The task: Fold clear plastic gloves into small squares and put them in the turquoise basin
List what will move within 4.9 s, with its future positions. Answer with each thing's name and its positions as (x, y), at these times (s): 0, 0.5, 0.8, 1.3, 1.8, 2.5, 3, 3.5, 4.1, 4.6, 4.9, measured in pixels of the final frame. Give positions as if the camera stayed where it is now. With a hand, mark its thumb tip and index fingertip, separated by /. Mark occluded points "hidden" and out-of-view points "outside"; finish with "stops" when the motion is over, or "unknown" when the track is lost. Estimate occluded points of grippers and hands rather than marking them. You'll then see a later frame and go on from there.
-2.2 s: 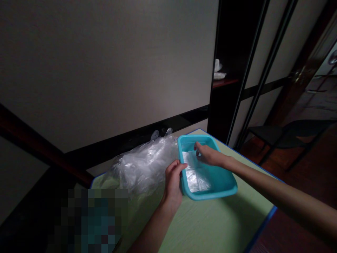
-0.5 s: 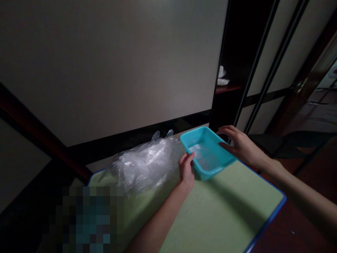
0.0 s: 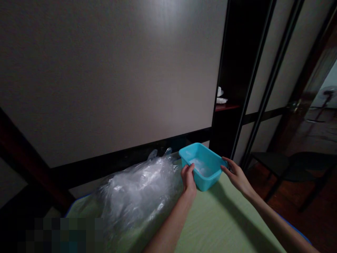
clear plastic glove: hidden hidden hidden hidden hidden (166, 206) (167, 206) (185, 229) (190, 235) (171, 226) outside
left hand: (195, 164)/(192, 170) (194, 161)/(193, 168) (200, 192)/(198, 191) (172, 252)/outside outside (161, 235)/(155, 215) (135, 216)/(133, 214) (140, 214)/(127, 199) (153, 229)/(151, 212) (152, 220)/(146, 198) (155, 204)/(149, 187)
right hand: (222, 165)/(221, 158) (221, 160)/(219, 158) (212, 165)/(210, 158) (148, 203)/(153, 185) (150, 189)/(150, 185) (174, 186)/(173, 189) (182, 194)/(182, 198) (190, 229)/(185, 221) (202, 213)/(195, 212) (181, 214)/(176, 204) outside

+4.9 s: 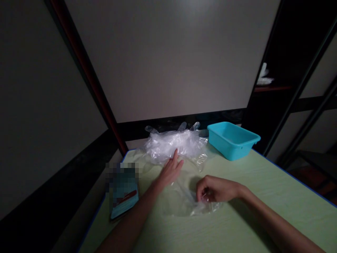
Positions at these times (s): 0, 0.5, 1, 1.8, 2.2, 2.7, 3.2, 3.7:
clear plastic glove: (191, 196) (192, 204) stops
left hand: (183, 162)/(178, 150) (183, 153)/(181, 145) (179, 155)/(175, 143) (171, 158)/(171, 150) (176, 158)/(172, 146) (168, 155)/(167, 146) (168, 156)/(166, 147) (169, 160)/(169, 148)
right hand: (207, 201)/(199, 209) (191, 158)/(186, 156) (185, 150)/(185, 147) (184, 153)/(184, 154) (184, 156)/(178, 152) (179, 157)/(176, 151) (184, 152)/(182, 151) (198, 175)/(194, 176)

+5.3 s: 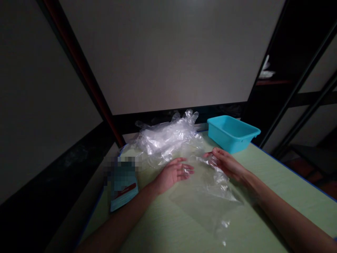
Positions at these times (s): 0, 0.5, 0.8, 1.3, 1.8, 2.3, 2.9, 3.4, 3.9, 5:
clear plastic glove: (206, 188) (221, 193) (216, 193) (205, 194) (208, 198) (211, 207) (210, 205) (211, 206) (205, 204) (203, 197)
left hand: (182, 164)/(187, 161) (200, 201)/(212, 184) (203, 200)/(207, 195) (197, 192)/(201, 176) (200, 199)/(204, 177) (202, 219)/(212, 190) (206, 205)/(206, 175) (214, 179)/(206, 163) (189, 185)/(186, 168) unknown

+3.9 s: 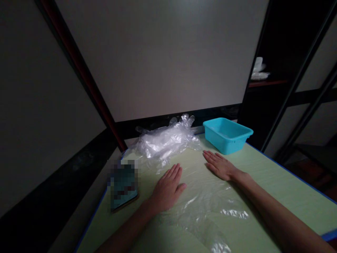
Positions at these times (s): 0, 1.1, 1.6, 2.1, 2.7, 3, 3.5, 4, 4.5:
clear plastic glove: (200, 204) (198, 197) (200, 197) (200, 195) (196, 191) (196, 192) (198, 189) (199, 190) (200, 191)
right hand: (205, 164)/(202, 154) (203, 168)/(199, 157) (203, 167)/(198, 157) (204, 166)/(199, 155) (204, 170)/(202, 154) (213, 189)/(210, 167) (216, 189)/(213, 166) stops

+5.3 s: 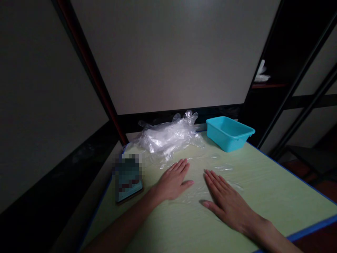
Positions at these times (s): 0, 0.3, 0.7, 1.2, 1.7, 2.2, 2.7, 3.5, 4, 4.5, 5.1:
clear plastic glove: (200, 183) (200, 182) (201, 183) (203, 183) (203, 183) (204, 186) (208, 191) (204, 180) stops
left hand: (194, 183)/(190, 165) (191, 182)/(189, 164) (199, 183)/(196, 163) (203, 188)/(200, 168) (185, 180)/(183, 162) (184, 176)/(185, 162) (196, 188)/(195, 186) (187, 197)/(186, 188) (185, 193)/(186, 186) (181, 194)/(184, 185) (226, 213)/(217, 179)
right hand: (205, 205)/(204, 175) (213, 210)/(211, 178) (213, 209)/(211, 178) (213, 209)/(210, 178) (213, 209)/(210, 178) (226, 217)/(220, 182) (243, 228)/(229, 225) (219, 175)/(216, 171) (219, 179)/(214, 172) (209, 215)/(199, 184) (210, 205)/(206, 177)

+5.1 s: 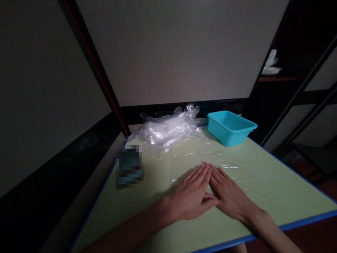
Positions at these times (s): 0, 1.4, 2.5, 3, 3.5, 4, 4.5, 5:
left hand: (218, 202)/(212, 171) (193, 196)/(189, 170) (193, 160)/(195, 157) (196, 161)/(202, 153) (197, 164)/(201, 154) (195, 161)/(202, 154) (199, 172)/(211, 167) (193, 166)/(199, 168)
right hand: (205, 195)/(202, 169) (213, 162)/(210, 153) (209, 146)/(211, 147) (207, 152)/(210, 155) (208, 155)/(212, 158) (211, 149)/(213, 153) (211, 145)/(212, 152) (215, 148)/(212, 155)

